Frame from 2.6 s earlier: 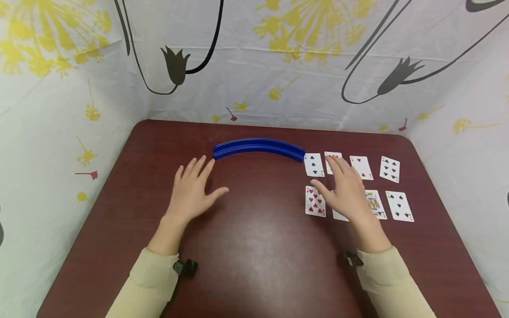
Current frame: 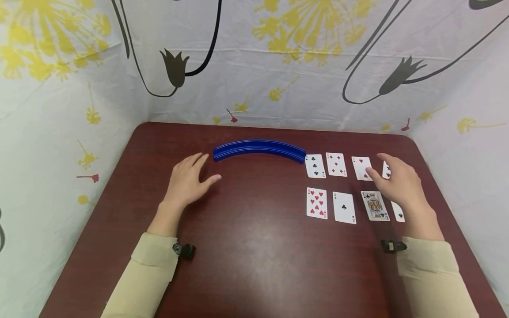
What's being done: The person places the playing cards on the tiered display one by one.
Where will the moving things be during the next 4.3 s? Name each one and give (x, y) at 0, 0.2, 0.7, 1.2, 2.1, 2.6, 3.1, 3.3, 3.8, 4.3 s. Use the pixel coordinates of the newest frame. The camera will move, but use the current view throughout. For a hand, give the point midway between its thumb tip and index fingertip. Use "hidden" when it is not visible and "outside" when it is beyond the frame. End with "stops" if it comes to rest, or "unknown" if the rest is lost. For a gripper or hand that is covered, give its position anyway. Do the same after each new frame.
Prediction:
right hand: (378, 161) (380, 163) (385, 163) (392, 163) (397, 162) (399, 164) (396, 164) stops

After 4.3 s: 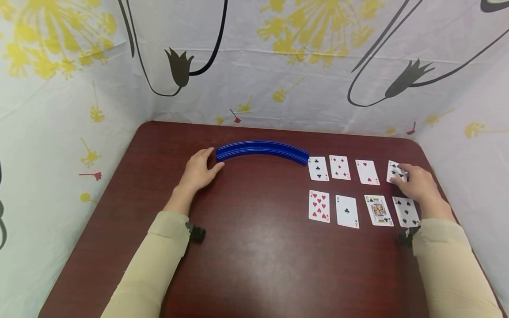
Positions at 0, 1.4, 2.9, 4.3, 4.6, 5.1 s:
right hand: (402, 172) (402, 171) (406, 166) (420, 168) (420, 164) (414, 158)

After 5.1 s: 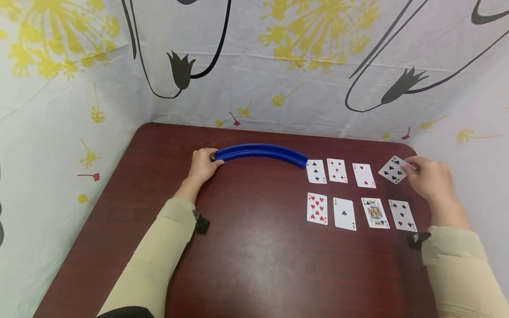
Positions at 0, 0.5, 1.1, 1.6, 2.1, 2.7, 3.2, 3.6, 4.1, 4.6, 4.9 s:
eight of clubs playing card: (394, 170) (386, 167) (376, 162) (368, 160) (361, 160) (355, 160) (351, 157) (343, 154) (336, 151) (325, 148) (320, 148)
right hand: (409, 162) (401, 159) (391, 155) (384, 154) (376, 153) (368, 153) (364, 151) (357, 148) (348, 145) (337, 141) (332, 140)

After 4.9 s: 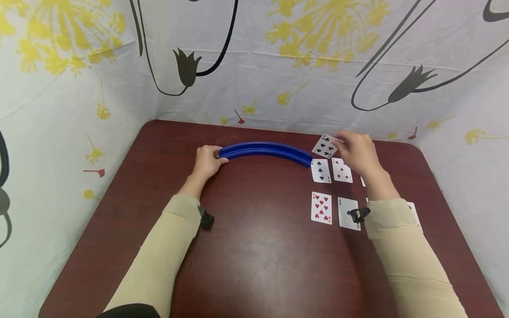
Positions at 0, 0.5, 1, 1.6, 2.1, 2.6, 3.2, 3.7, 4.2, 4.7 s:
eight of clubs playing card: (325, 147) (315, 145) (308, 143) (300, 142) (290, 140) (280, 141) (269, 141) (263, 141) (257, 141) (250, 140)
right hand: (337, 138) (327, 136) (321, 135) (312, 133) (302, 133) (291, 133) (281, 133) (275, 134) (268, 133) (261, 131)

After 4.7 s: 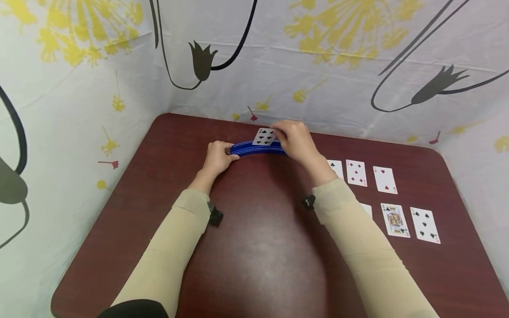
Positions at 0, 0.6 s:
eight of clubs playing card: (264, 138) (253, 137)
right hand: (275, 129) (263, 128)

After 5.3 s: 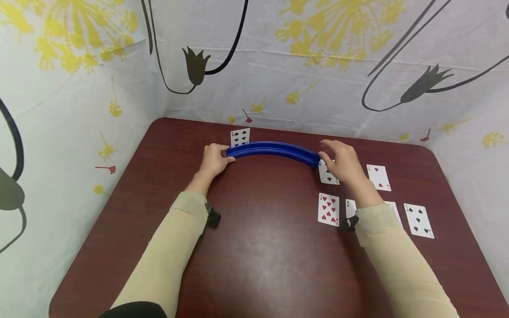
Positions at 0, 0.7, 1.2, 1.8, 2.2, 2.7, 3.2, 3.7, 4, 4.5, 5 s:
right hand: (325, 147) (339, 152) (350, 157) (357, 165) (361, 168) (372, 172) (381, 180) (392, 187) (400, 194) (414, 209) (420, 215)

